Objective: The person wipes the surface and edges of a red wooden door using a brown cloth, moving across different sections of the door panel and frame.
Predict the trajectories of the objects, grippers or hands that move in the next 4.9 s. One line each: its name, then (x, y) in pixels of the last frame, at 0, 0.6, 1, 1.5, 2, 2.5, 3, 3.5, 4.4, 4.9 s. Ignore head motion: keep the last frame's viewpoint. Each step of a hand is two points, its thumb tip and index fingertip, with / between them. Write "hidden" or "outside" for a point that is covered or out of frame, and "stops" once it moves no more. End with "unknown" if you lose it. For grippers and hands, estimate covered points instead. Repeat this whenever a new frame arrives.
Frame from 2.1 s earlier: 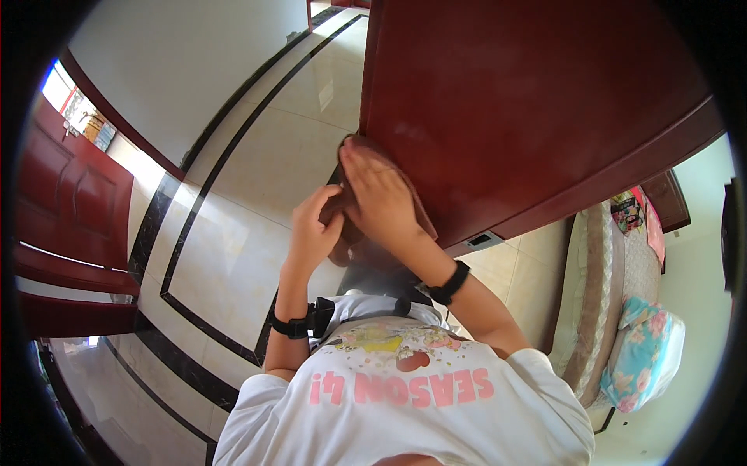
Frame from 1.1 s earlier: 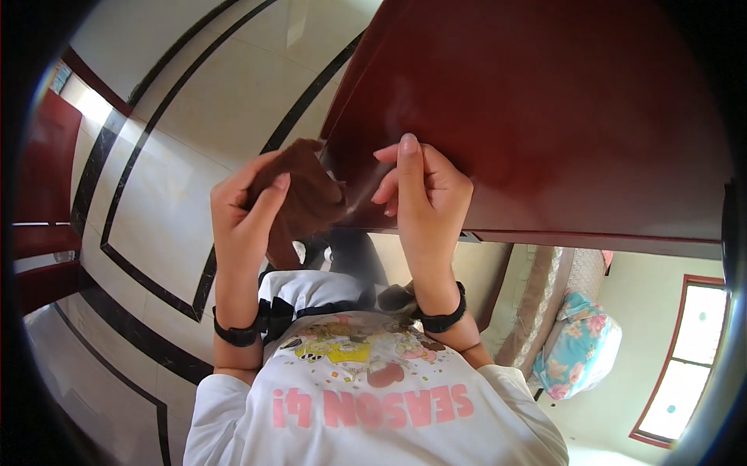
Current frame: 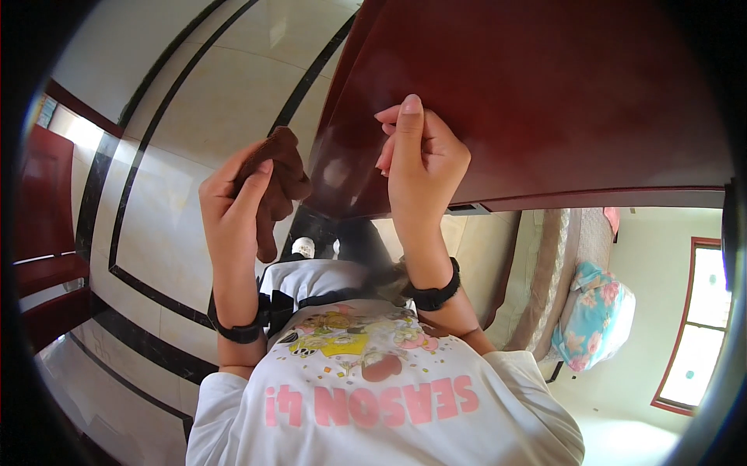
brown cloth: (278, 181) (280, 177) (292, 185) (293, 191) (266, 186) (249, 195) (393, 224) (438, 297) (443, 311) (338, 346)
left hand: (265, 164)/(276, 145) (260, 163)/(276, 147) (277, 175)/(290, 155) (272, 175)/(288, 156) (228, 177)/(244, 128) (161, 207)/(198, 118) (300, 162)/(283, 107) (440, 283)/(430, 264) (348, 183)/(398, 174) (310, 364)/(385, 205)
right hand: (411, 100)/(381, 125) (416, 108)/(383, 128) (379, 147)/(368, 135) (354, 171)/(358, 107) (336, 185)/(316, 170) (308, 181)/(267, 201) (441, 242)/(398, 202) (425, 313)/(431, 284) (489, 338)/(479, 323) (374, 292)/(373, 247)

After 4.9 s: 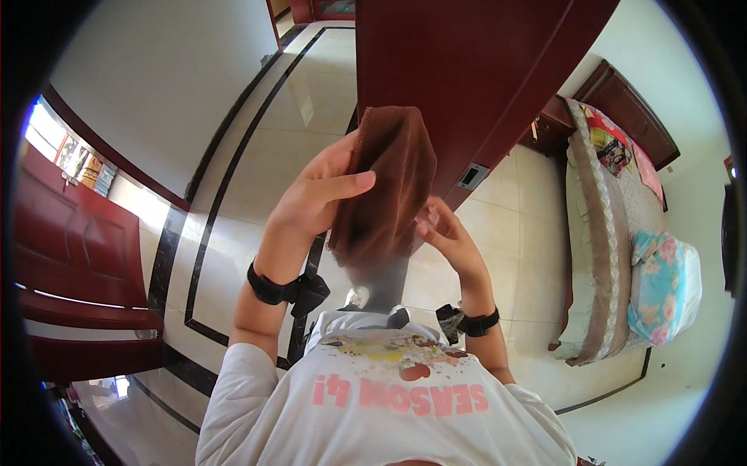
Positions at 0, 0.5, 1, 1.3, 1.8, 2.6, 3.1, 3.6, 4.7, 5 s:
brown cloth: (383, 189) (362, 185) (409, 209) (430, 219) (412, 209) (393, 215) (404, 213) (404, 212) outside outside
left hand: (364, 161)/(389, 123) (277, 146)/(360, 112) (317, 154)/(375, 163) (374, 226)/(398, 223) (346, 190)/(355, 164) (317, 174)/(317, 169) (335, 207)/(347, 190) (329, 183)/(333, 177) unknown
right hand: (419, 228)/(412, 201) (397, 213)/(376, 190) (444, 217)/(428, 181) (470, 226)/(448, 185) (479, 200)/(468, 188) (478, 212)/(478, 202) (475, 217)/(472, 201) (484, 216)/(485, 217) unknown

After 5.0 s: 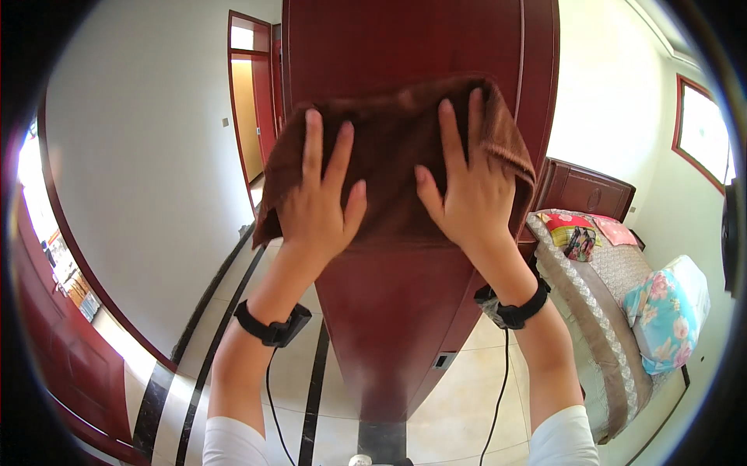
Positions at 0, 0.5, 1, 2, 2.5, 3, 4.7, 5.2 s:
brown cloth: (391, 165) (383, 305) (368, 149) (406, 180) (424, 212) (422, 240) (398, 260) (374, 365)
left hand: (358, 185)/(349, 130) (363, 323)/(360, 296) (355, 172)/(334, 117) (392, 206)/(371, 150) (424, 242)/(420, 187) (426, 252)/(427, 204) (377, 276)/(379, 238) (367, 358)/(383, 354)
right hand: (423, 168)/(450, 107) (390, 318)/(387, 298) (377, 138)/(384, 79) (415, 183)/(423, 125) (440, 225)/(469, 174) (435, 236)/(452, 184) (417, 249)/(433, 205) (399, 364)/(386, 352)

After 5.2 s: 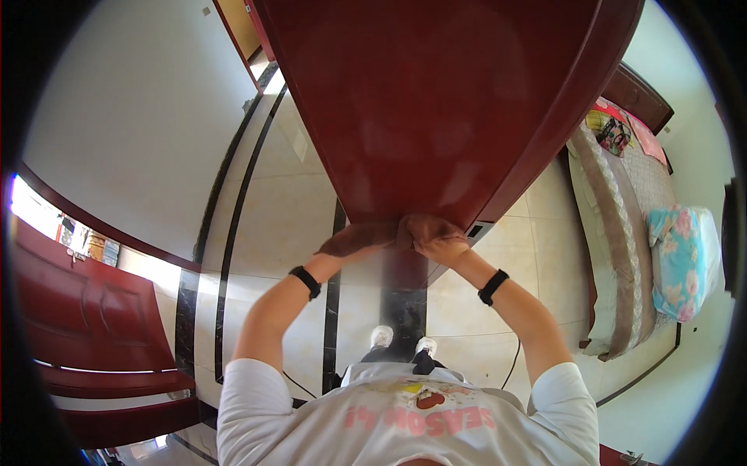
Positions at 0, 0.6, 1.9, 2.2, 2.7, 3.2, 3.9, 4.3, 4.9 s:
brown cloth: (394, 235) (407, 89) (400, 185) (472, 262) (574, 445) outside outside hidden hidden
left hand: (386, 228)/(405, 223) (387, 113)/(355, 60) (389, 184)/(396, 163) (471, 280)/(486, 261) (575, 439)/(595, 430) outside outside unknown
right hand: (422, 233)/(408, 219) (427, 104)/(445, 39) (413, 209)/(419, 189) (472, 303)/(504, 262) (565, 458)/(575, 449) outside outside unknown

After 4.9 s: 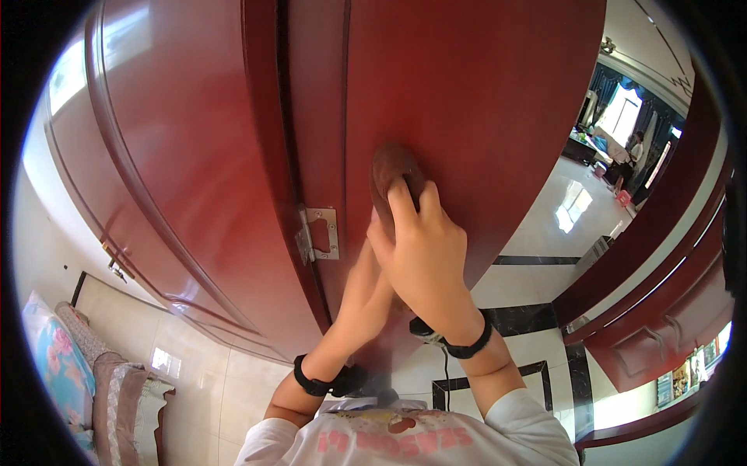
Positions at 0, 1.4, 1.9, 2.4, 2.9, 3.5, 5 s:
brown cloth: (397, 186) (401, 217) (398, 270) (361, 249) (424, 278) (386, 297) (492, 289)
left hand: (398, 259)/(388, 224) (386, 279)/(386, 252) (383, 315)/(385, 300) (369, 302)/(364, 284) (417, 319)/(415, 304) (383, 330)/(379, 319) (483, 359)/(479, 291)
right hand: (383, 214)/(397, 180) (381, 243)/(401, 213) (383, 287)/(395, 264) (356, 274)/(363, 248) (416, 289)/(425, 269) (380, 307)/(388, 291) (481, 286)/(502, 251)

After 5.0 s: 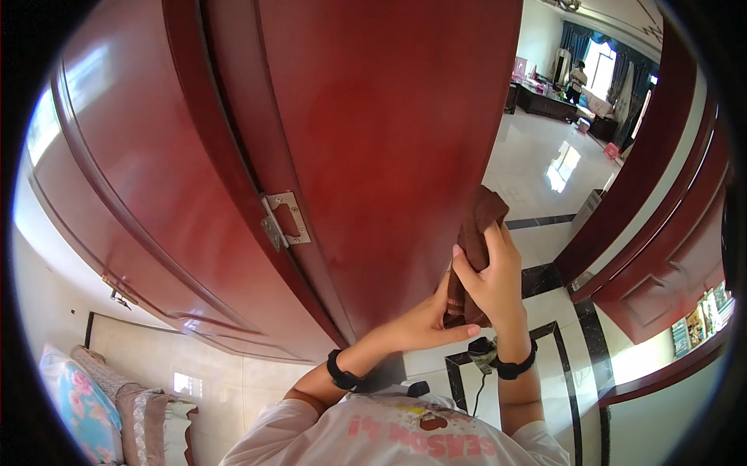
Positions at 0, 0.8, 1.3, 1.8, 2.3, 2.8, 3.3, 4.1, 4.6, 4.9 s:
brown cloth: (473, 250) (362, 146) (373, 135) (413, 199) (372, 201) (403, 237) (334, 242) (382, 204) (378, 273) (353, 289)
left hand: (476, 324)/(462, 255) (399, 250)/(385, 209) (405, 236)/(396, 203) (428, 261)/(420, 220) (406, 279)/(397, 243) (422, 298)/(414, 256) (371, 315)/(368, 288) (409, 295)/(408, 255) (396, 328)/(394, 306) (384, 332)/(382, 316)
right hand: (461, 248)/(476, 210) (361, 185)/(358, 142) (369, 162)/(366, 120) (408, 198)/(407, 162) (376, 220)/(369, 182) (401, 244)/(396, 204) (345, 269)/(337, 238) (390, 237)/(386, 193) (376, 292)/(376, 269) (359, 308)/(356, 289)

